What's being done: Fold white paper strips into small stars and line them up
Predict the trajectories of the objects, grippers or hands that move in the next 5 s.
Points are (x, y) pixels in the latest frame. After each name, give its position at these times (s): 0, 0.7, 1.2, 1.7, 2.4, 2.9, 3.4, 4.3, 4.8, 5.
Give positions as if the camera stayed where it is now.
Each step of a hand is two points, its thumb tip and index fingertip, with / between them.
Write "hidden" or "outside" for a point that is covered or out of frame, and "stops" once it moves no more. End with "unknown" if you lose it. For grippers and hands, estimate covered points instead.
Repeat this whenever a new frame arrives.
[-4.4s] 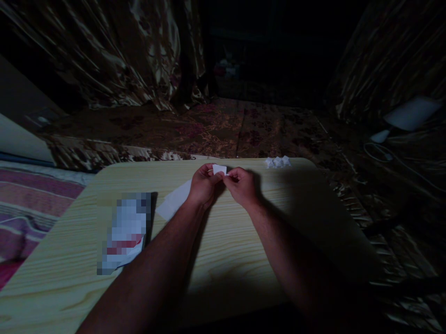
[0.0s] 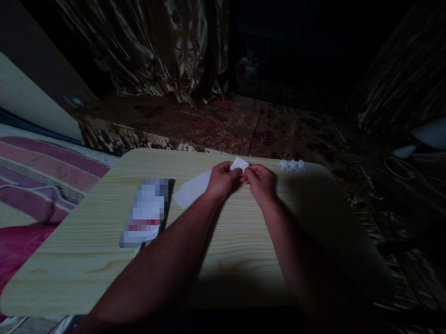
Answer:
small folded white paper: (240, 164) (238, 165) (237, 168) (238, 168) (238, 166) (237, 168) (235, 168) (239, 179) stops
left hand: (243, 171)/(240, 171) (245, 171)/(242, 171) (242, 171)/(239, 173) (241, 173)/(238, 175) (242, 172)/(239, 171) (239, 174)/(236, 165) (237, 170)/(235, 163) (241, 173)/(237, 176) stops
right hand: (245, 168)/(245, 171) (245, 171)/(245, 172) (242, 172)/(243, 175) (242, 175)/(241, 176) (242, 173)/(243, 174) (240, 177)/(241, 178) (241, 175)/(243, 175) (245, 175)/(244, 169) stops

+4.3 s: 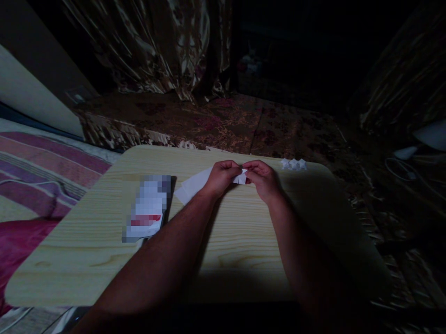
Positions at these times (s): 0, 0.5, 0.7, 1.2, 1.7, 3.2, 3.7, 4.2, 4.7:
small folded white paper: (240, 177) (241, 180) (240, 181) (244, 183) (247, 183) (247, 186) (246, 172) (240, 166) (240, 166)
left hand: (243, 170)/(239, 173) (244, 172)/(240, 174) (244, 172)/(239, 176) (246, 175)/(243, 178) (247, 177)/(245, 179) (247, 182)/(243, 183) (252, 178)/(245, 176) (246, 171)/(241, 161) (245, 171)/(241, 163)
right hand: (246, 173)/(245, 167) (246, 174)/(246, 171) (246, 174)/(247, 173) (248, 174)/(248, 173) (249, 173)/(250, 173) (248, 175)/(248, 175) (250, 168)/(251, 169) stops

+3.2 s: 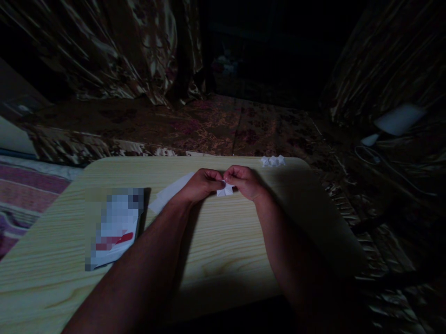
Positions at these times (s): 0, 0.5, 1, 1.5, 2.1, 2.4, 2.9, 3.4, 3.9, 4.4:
small folded white paper: (225, 189) (223, 176) (217, 170) stops
left hand: (226, 186)/(221, 187) (230, 180)/(223, 179) (223, 174)/(218, 164) (223, 174)/(218, 166) (223, 175)/(216, 166) stops

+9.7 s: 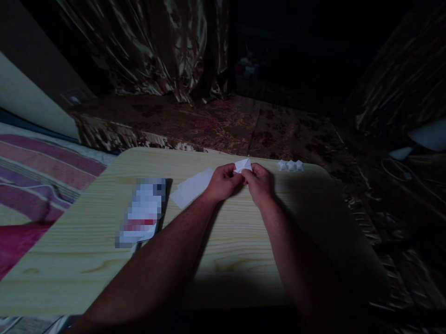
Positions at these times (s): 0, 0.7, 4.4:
left hand: (246, 176)/(246, 176) (246, 176)/(244, 177) (233, 166)/(228, 169)

